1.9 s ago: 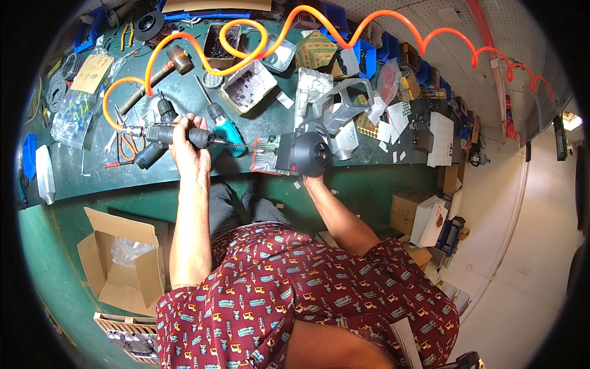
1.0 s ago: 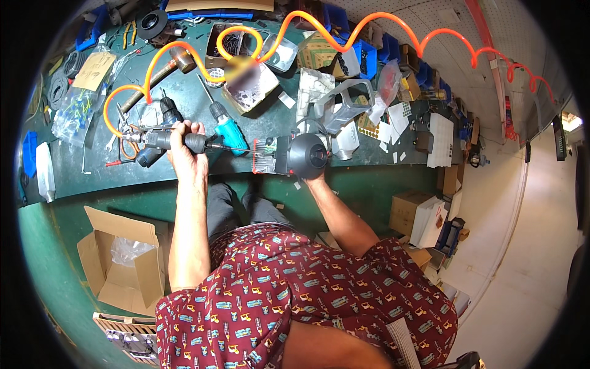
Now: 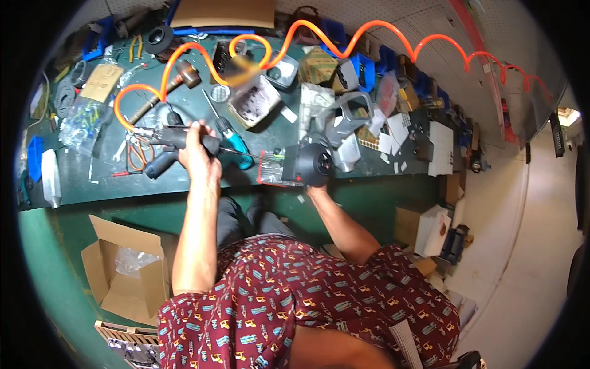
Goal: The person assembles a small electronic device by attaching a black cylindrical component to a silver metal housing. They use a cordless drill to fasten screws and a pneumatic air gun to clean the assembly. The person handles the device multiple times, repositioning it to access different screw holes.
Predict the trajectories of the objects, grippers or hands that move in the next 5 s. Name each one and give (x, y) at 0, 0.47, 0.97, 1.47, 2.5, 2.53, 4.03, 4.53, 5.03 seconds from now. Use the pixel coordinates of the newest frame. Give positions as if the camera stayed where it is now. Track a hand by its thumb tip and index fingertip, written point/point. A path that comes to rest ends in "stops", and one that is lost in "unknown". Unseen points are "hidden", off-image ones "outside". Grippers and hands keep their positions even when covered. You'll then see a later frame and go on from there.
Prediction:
pneumatic screwdriver with orange hose: (182, 138) (176, 139) (214, 72) (200, 66) stops
teal cordless drill: (234, 144) (234, 144) (234, 144) (234, 149) (197, 194) (197, 194) (188, 185) (189, 194) (215, 174)
device with black cylindrical funnel: (313, 163) (316, 162) (316, 149) (315, 153) (323, 155) (322, 155) (320, 156) (317, 154) (306, 148)
black cover panel with circuit board: (289, 163) (293, 163) (294, 152) (290, 155) (298, 158) (298, 158) (295, 163) (293, 158) (283, 150)
left hand: (196, 123)/(194, 125) (192, 124)/(190, 125) (208, 92)/(205, 78) (223, 172)/(214, 143) (212, 210)/(207, 206) (212, 209)/(208, 206) (197, 200)/(192, 186) (207, 212)/(202, 202) (215, 188)/(206, 169)
right hand: (319, 161)/(312, 153) (325, 158)/(315, 150) (316, 152)/(316, 145) (314, 150)/(311, 140) (323, 152)/(314, 143) (323, 151)/(314, 143) (324, 147)/(313, 140) (322, 149)/(312, 141) (314, 145)/(306, 137)

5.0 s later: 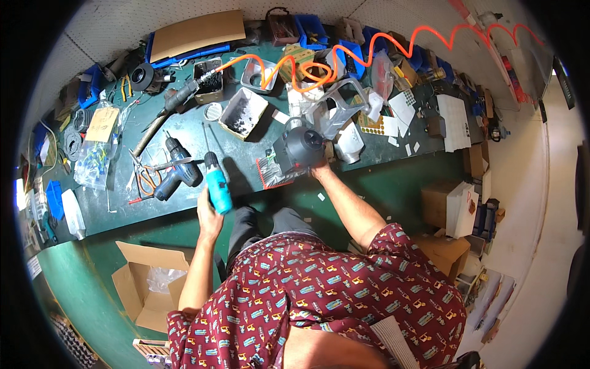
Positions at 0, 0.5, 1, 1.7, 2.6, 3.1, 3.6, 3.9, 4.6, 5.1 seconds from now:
pneumatic screwdriver with orange hose: (182, 96) (182, 96) (182, 96) (182, 96) (186, 91) (219, 159) (239, 180) (242, 181) (277, 183) (279, 202)
teal cordless drill: (218, 187) (224, 172) stops
device with black cylindrical funnel: (303, 148) (300, 148) (297, 148) (291, 159) (291, 156) (279, 147) (274, 153) (272, 152) (270, 165) (270, 167)
black cover panel with circuit board: (281, 154) (278, 154) (245, 128) (268, 141) stops
left hand: (220, 200)/(208, 184) (289, 178)/(276, 134) (238, 145)/(251, 107) (164, 181)/(161, 167) (191, 107)/(184, 103) (235, 158)/(226, 131) (248, 164)/(237, 153) (251, 165)/(239, 156) (290, 188)/(290, 165) (293, 201)/(291, 190)
right hand: (310, 143)/(301, 137) (304, 142)/(296, 135) (303, 141)/(297, 135) (301, 150)/(292, 146) (304, 151)/(302, 149) (290, 146)/(291, 144) (284, 152)/(284, 152) (281, 153)/(283, 152) (281, 158)/(283, 154) (290, 156)/(282, 153)

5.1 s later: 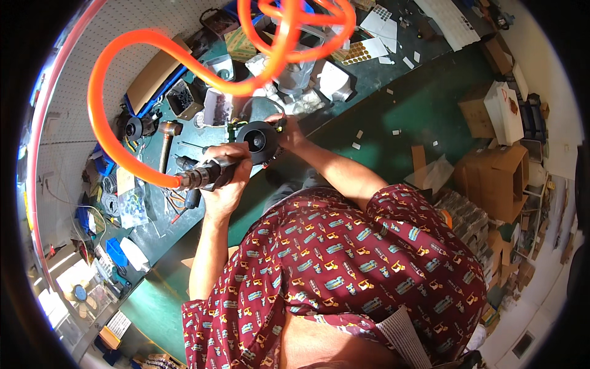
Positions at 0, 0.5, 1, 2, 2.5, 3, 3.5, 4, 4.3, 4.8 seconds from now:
pneumatic screwdriver with orange hose: (217, 170) (176, 165) (180, 162) (198, 151) (219, 127) (208, 107) (179, 91) (196, 125) (196, 129) (197, 132)
device with black cylindrical funnel: (258, 142) (277, 135) (288, 134) (290, 132) (292, 133) (290, 131) (291, 132) (291, 140) stops
left hand: (248, 163)/(236, 154) (203, 145)/(189, 142) (202, 133)/(194, 133) (221, 129)/(210, 129) (246, 125)/(239, 113) (240, 106)/(231, 95) (192, 102)/(185, 92) (202, 133)/(194, 128) (206, 131)/(192, 126) (191, 133)/(190, 127)
right hand: (269, 125)/(264, 125) (277, 127)/(276, 123) (287, 122)/(283, 120) (303, 108)/(285, 115) (287, 126)/(284, 121) (283, 126)/(281, 120) (303, 107)/(285, 115) (298, 109)/(283, 124) (306, 112)/(286, 124) (296, 118)/(286, 123)

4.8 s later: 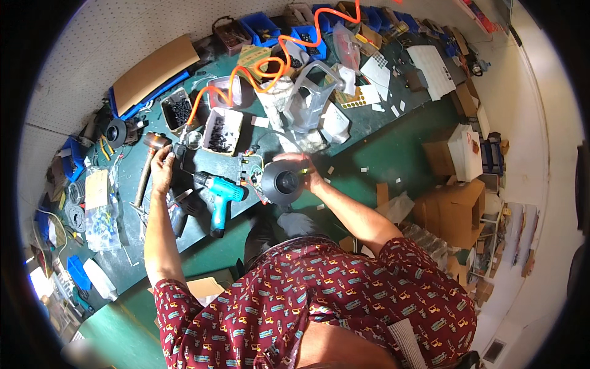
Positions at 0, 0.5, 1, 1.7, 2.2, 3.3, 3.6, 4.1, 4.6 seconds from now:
pneumatic screwdriver with orange hose: (178, 154) (181, 158) (171, 165) stops
device with black cylindrical funnel: (282, 182) (288, 182) (265, 182) (258, 189) (268, 186) (255, 191) (240, 192) (244, 192) (252, 180)
left hand: (172, 154)/(171, 146) (173, 157)/(175, 148) (278, 204)/(247, 168) (266, 198)/(254, 174) (269, 198)/(260, 177) (262, 207)/(263, 170) (255, 210)/(254, 163) (208, 195)/(211, 192) (252, 207)/(246, 203)
right hand: (290, 159)/(278, 162) (306, 155)/(280, 163) (275, 164)/(267, 162) (265, 182)/(250, 148) (265, 152)/(264, 153) (260, 188)/(249, 164) (260, 187)/(250, 162) (268, 192)/(258, 167) (281, 187)/(266, 162)

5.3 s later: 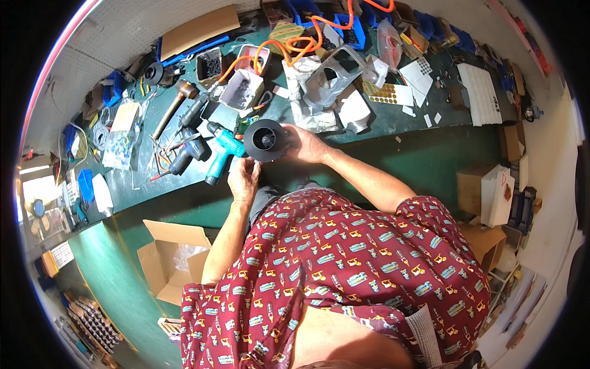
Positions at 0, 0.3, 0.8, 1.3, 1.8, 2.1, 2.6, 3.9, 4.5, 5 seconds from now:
teal cordless drill: (227, 146) (227, 146) (227, 146) (227, 146) (227, 146) (227, 146) (227, 146) (227, 146) (217, 148) (195, 178)
device with black cylindrical funnel: (265, 140) (264, 140) (259, 142) (252, 144) (241, 154) (239, 161) (243, 167) (233, 144) (257, 149) (256, 151)
left hand: (259, 164)/(252, 163) (259, 164)/(254, 162) (257, 164)/(252, 159) (251, 164)/(247, 158) (244, 176)/(241, 165) (244, 181)/(238, 169) (250, 186)/(243, 174) (237, 157)/(253, 110) (216, 176)/(205, 155) (200, 193)/(191, 180)
right hand: (287, 153)/(279, 127) (285, 152)/(276, 127) (276, 162)/(281, 156) (273, 160)/(276, 154) (270, 131)/(262, 130) (261, 137)/(252, 138) (264, 140)/(260, 140) (252, 138)/(249, 125) (270, 145)/(263, 131) (275, 147)/(262, 134)

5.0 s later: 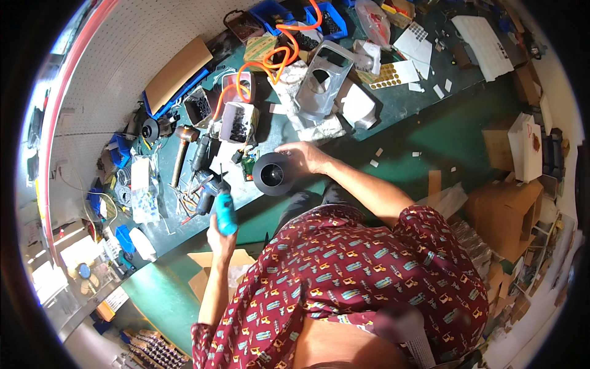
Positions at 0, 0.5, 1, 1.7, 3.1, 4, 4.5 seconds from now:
teal cordless drill: (225, 210) (166, 232) (190, 166) (169, 178) (194, 180) (203, 170) (201, 165)
device with black cylindrical funnel: (275, 173) (261, 180) (257, 184) (255, 190) (253, 186) (252, 181) (250, 181)
left hand: (232, 225)/(221, 214) (190, 237)/(187, 231) (207, 188)/(204, 187) (187, 200)/(184, 195) (207, 201)/(201, 184) (220, 191)/(216, 169) (214, 188)/(212, 166)
right hand: (292, 164)/(276, 155) (275, 166)/(269, 150) (273, 169)/(269, 152) (272, 174)/(266, 159) (270, 171)/(265, 158) stops

